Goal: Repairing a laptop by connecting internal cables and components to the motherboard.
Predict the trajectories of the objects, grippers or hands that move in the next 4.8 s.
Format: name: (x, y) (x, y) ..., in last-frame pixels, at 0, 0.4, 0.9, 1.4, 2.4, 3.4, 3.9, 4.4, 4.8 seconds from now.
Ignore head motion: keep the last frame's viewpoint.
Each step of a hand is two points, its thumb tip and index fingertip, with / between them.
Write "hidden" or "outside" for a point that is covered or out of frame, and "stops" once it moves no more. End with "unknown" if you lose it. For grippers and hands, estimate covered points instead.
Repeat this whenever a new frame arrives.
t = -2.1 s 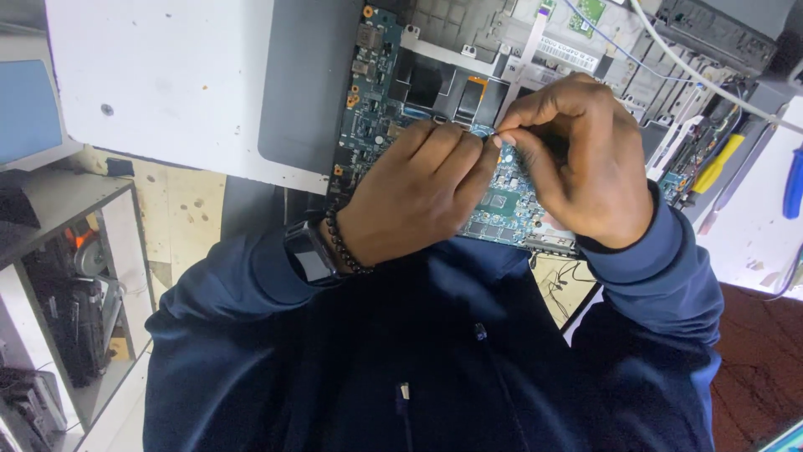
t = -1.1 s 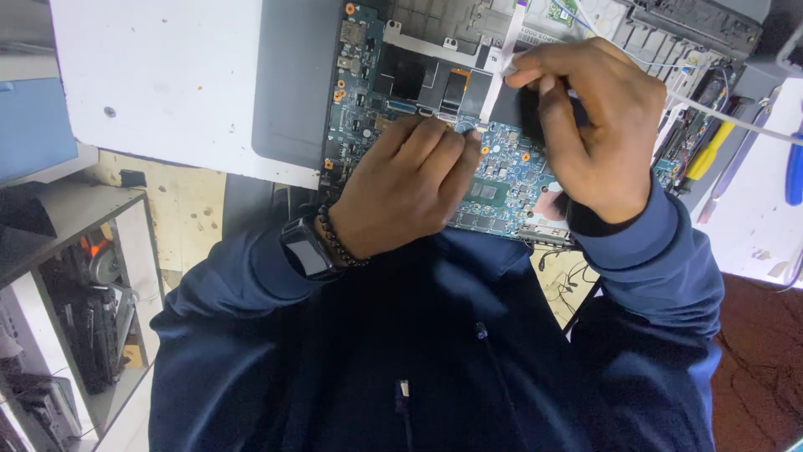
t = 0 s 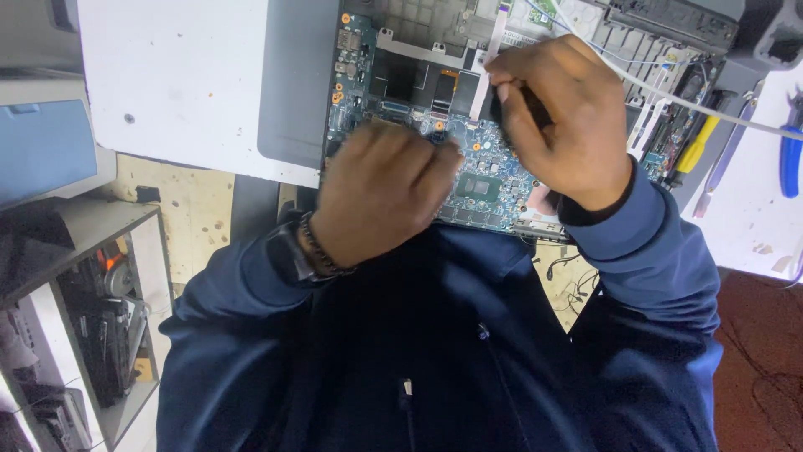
left hand: (460, 154)/(445, 148) (426, 131)/(417, 106) (414, 122)/(410, 122) (434, 135)/(427, 125) (436, 126)/(430, 125) (444, 144)/(431, 120) (442, 137)/(420, 132) (441, 138)/(425, 127) (441, 139)/(428, 120)
right hand: (512, 79)/(495, 76) (459, 129)/(452, 95) (445, 107)/(434, 92) (453, 104)/(429, 100) (449, 119)/(436, 98) (435, 110)/(431, 108) (444, 106)/(431, 101) (445, 111)/(428, 104) (430, 105)/(434, 98)

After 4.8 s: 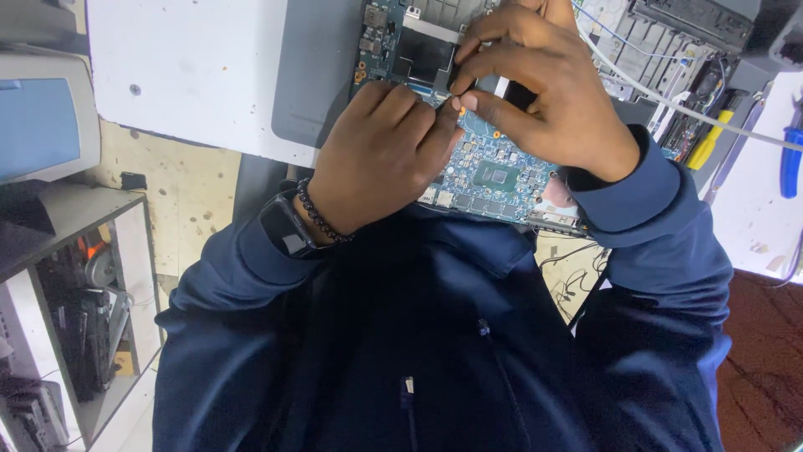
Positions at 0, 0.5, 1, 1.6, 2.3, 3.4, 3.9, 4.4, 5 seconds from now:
left hand: (464, 126)/(453, 107) (464, 128)/(451, 107) (463, 122)/(443, 118) (456, 118)/(451, 109) (451, 112)/(450, 109) (456, 118)/(451, 105) stops
right hand: (458, 91)/(461, 84) (461, 90)/(459, 84) (470, 78)/(457, 83) (479, 78)/(458, 81) (476, 68)/(459, 78) (472, 84)/(458, 77) (464, 79)/(459, 80) (466, 63)/(468, 80) (498, 67)/(477, 86)

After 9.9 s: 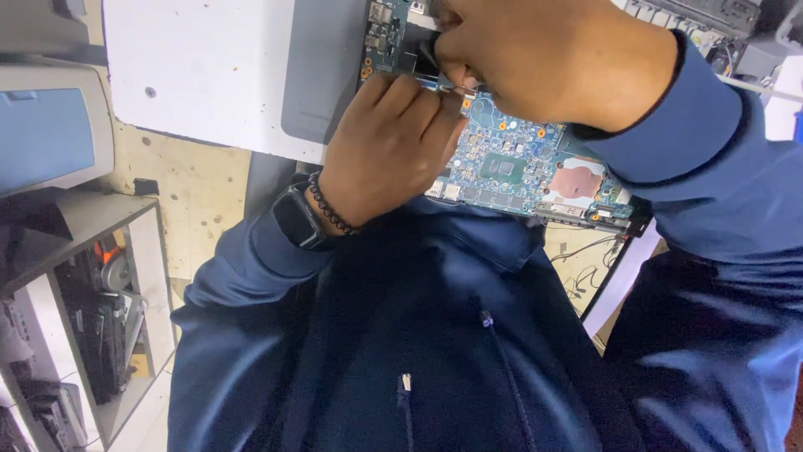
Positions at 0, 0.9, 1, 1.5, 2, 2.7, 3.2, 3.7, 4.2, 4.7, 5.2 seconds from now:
narrow black ribbon cable with orange end: (430, 53) (470, 79) (472, 73) (465, 74) (468, 72) (472, 69) (473, 69) (476, 64) (474, 66) (472, 66) (487, 72)
left hand: (465, 110)/(452, 103) (460, 102)/(439, 118) (459, 101)/(438, 123) (463, 106)/(442, 119) (463, 107)/(440, 119) (464, 110)/(444, 115) (465, 108)/(442, 116) (458, 107)/(459, 99) (466, 111)/(470, 79) (458, 93)/(452, 95) (439, 91)/(449, 93)
right hand: (490, 63)/(475, 79) (518, 50)/(457, 65) (507, 58)/(468, 63) (467, 74)/(465, 70) (464, 70)/(465, 75) (505, 71)/(483, 61) (494, 86)/(479, 82) (523, 56)/(489, 39) (524, 68)/(493, 56) (531, 67)/(497, 58) (532, 66)/(516, 64)

